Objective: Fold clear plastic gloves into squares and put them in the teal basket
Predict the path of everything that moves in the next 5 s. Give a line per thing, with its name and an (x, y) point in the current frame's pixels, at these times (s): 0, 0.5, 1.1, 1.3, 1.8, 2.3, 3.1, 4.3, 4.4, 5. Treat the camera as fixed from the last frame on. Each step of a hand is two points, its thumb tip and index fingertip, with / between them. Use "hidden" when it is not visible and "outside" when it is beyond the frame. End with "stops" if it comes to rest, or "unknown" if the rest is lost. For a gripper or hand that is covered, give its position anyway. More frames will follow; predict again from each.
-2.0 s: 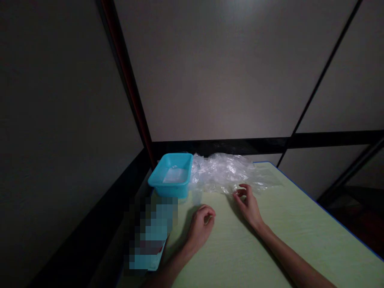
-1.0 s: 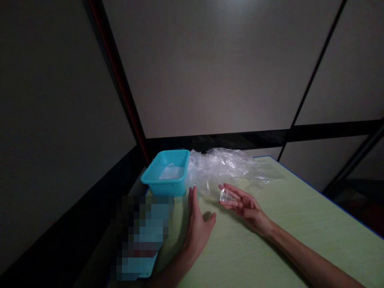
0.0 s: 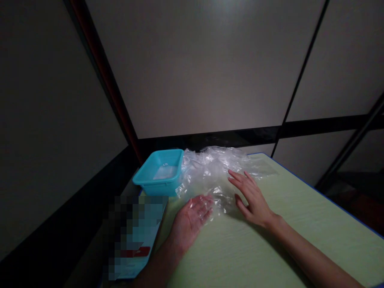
clear plastic glove: (207, 196) (210, 204) (213, 205) (214, 206) (218, 209) (222, 210) (219, 209) (243, 245) stops
left hand: (196, 199)/(202, 198) (197, 206)/(182, 190) (212, 221)/(214, 203) (219, 229)/(216, 205) (224, 237)/(221, 210) (226, 237)/(219, 210) (251, 211)/(239, 191) (237, 262)/(239, 228) (239, 265)/(240, 230) (239, 265)/(241, 229)
right hand: (238, 197)/(227, 180) (228, 203)/(216, 189) (221, 212)/(213, 194) (225, 207)/(216, 192) (236, 220)/(229, 192) (243, 228)/(236, 193) (243, 228)/(237, 193) (244, 215)/(241, 204) (244, 215)/(238, 204) (253, 200)/(243, 191)

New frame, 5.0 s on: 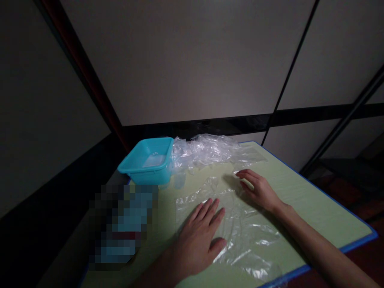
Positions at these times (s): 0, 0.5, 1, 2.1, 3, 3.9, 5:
left hand: (224, 243)/(227, 212) (222, 242)/(227, 211) (221, 244)/(219, 206) (210, 223)/(205, 198) stops
right hand: (240, 185)/(231, 177) (232, 216)/(224, 186) (234, 207)/(230, 181) unknown

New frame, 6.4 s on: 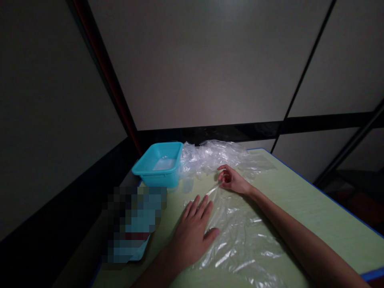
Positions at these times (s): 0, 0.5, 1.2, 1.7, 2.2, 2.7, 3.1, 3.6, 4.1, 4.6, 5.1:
right hand: (220, 186)/(219, 172) (219, 186)/(218, 173) (226, 173)/(226, 169) (225, 205)/(216, 185) (225, 205)/(216, 184) (226, 199)/(217, 185) (228, 197)/(218, 184) (228, 195)/(218, 183) (229, 188)/(222, 176) (224, 193)/(216, 183) (224, 195)/(216, 183)

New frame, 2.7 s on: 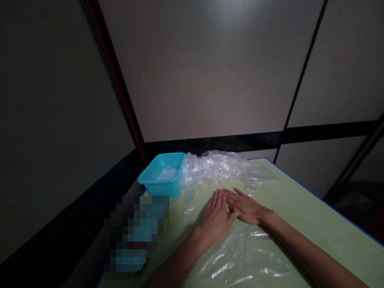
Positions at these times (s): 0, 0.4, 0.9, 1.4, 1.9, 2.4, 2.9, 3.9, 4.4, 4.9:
clear plastic glove: (233, 242) (232, 243) (231, 242) (233, 240) (232, 240) (232, 240) (231, 239) (228, 232) stops
left hand: (238, 212)/(225, 193) (228, 217)/(219, 198) (208, 224)/(200, 201) (210, 225)/(200, 201) (208, 225)/(200, 201) (233, 224)/(221, 197) (218, 227)/(212, 203) (211, 224)/(203, 201) (207, 214)/(205, 194) (253, 248)/(243, 218)
right hand: (229, 210)/(219, 195) (230, 207)/(220, 194) (230, 206)/(220, 193) (230, 198)/(224, 186) (226, 204)/(218, 193) (226, 205)/(218, 193) (226, 206)/(218, 193) (263, 279)/(252, 223) (268, 287)/(255, 224) (267, 285)/(255, 224)

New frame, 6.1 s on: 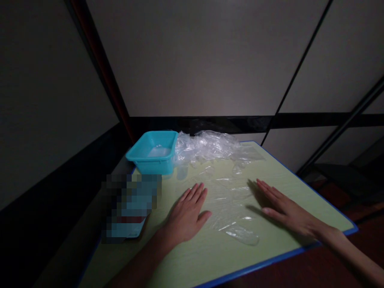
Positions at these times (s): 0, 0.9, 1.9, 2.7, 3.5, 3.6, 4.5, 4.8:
left hand: (210, 212)/(208, 190) (209, 214)/(208, 191) (244, 197)/(234, 177) (200, 199)/(196, 181) (248, 203)/(235, 179) (244, 204)/(231, 181) (204, 213)/(198, 191) (204, 213)/(198, 191)
right hand: (261, 212)/(257, 183) (233, 195)/(228, 175) (232, 196)/(227, 176) (233, 195)/(228, 175) (232, 196)/(227, 178) (232, 196)/(227, 177) (237, 193)/(233, 172) (236, 224)/(233, 189)

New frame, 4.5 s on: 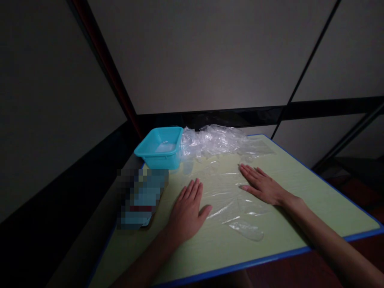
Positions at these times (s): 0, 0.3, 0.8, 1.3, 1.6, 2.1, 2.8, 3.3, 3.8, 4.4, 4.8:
left hand: (209, 207)/(203, 185) (209, 206)/(203, 185) (209, 207)/(203, 185) (203, 204)/(195, 181) (248, 207)/(234, 176) (235, 216)/(227, 185) (213, 212)/(209, 184) (210, 211)/(207, 184) (203, 211)/(201, 183) (263, 212)/(251, 182) (221, 210)/(218, 183)
right hand: (243, 188)/(239, 167) (241, 218)/(238, 184) unknown

